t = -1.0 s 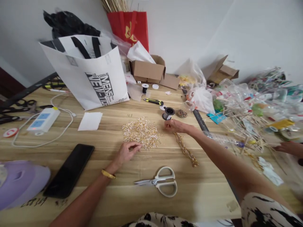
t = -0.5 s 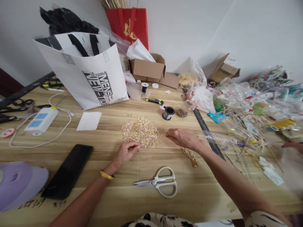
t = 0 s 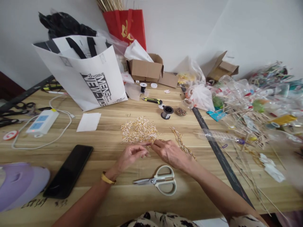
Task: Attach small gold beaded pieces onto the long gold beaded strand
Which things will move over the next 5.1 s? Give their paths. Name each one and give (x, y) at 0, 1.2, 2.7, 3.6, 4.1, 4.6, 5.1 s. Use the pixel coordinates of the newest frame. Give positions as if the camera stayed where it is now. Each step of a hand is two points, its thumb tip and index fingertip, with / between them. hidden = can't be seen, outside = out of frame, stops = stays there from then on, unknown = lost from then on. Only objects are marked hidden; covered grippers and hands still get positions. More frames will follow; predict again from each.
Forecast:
small gold beaded piece: (151, 144) (151, 151) (147, 150) (154, 143) stops
left hand: (147, 152)/(148, 157) (151, 155)/(151, 158) (147, 154)/(147, 157) (110, 133)/(108, 135) (137, 144)/(138, 145) (150, 150)/(148, 153) (149, 153)/(147, 155)
right hand: (157, 150)/(154, 151) (158, 153)/(157, 156) (150, 155)/(147, 154) (157, 147)/(155, 147) (157, 145)/(156, 146) stops

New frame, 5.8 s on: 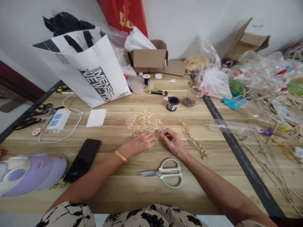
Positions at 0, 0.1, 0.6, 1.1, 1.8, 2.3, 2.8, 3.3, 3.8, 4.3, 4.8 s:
small gold beaded piece: (158, 135) (158, 134) (158, 133) (163, 132) (166, 130) (165, 130) stops
left hand: (152, 142)/(151, 144) (152, 142)/(151, 144) (153, 141)/(151, 143) (152, 141)/(151, 143) (149, 152)/(149, 155) (146, 143)/(147, 144) (149, 137)/(149, 138) (147, 135)/(148, 136) (145, 134)/(147, 133) (140, 129)/(139, 128) (140, 129)/(138, 128)
right hand: (161, 135)/(161, 136) (161, 135)/(161, 136) (162, 134)/(162, 135) (165, 130)/(165, 132) (169, 127)/(169, 130) (167, 128)/(167, 131) stops

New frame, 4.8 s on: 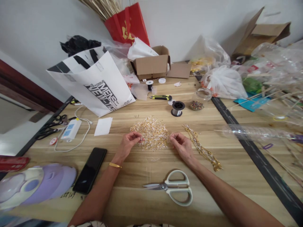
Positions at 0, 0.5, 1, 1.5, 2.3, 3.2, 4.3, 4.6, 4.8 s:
small gold beaded piece: (168, 139) (164, 142) (162, 146) stops
left hand: (143, 138)/(141, 137) (156, 147)/(154, 145) (163, 150)/(163, 148) (161, 150)/(161, 150) (156, 147)/(156, 148) (154, 148)/(154, 150) (154, 149)/(156, 149) (155, 150)/(157, 149) (157, 149)/(159, 144)
right hand: (170, 138)/(171, 140) (168, 142)/(166, 140) (163, 149)/(162, 151) (165, 146)/(165, 149) stops

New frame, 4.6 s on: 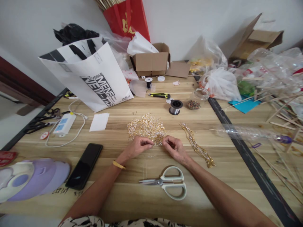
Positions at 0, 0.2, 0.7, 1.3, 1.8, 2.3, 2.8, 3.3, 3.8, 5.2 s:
left hand: (152, 147)/(154, 146) (154, 145)/(157, 141) (162, 149)/(160, 148) (159, 146)/(159, 149) (160, 146)/(158, 150) (159, 147)/(157, 151) (157, 149)/(156, 153) (157, 149)/(155, 153) (157, 147)/(152, 148) (156, 143)/(156, 147)
right hand: (163, 143)/(164, 147) (162, 144)/(163, 147) (160, 145)/(162, 148) (160, 145)/(162, 149) (160, 145)/(163, 152) (160, 146)/(164, 152) (160, 147)/(165, 153) (159, 147)/(164, 153) (160, 146)/(165, 152) (164, 142)/(160, 136)

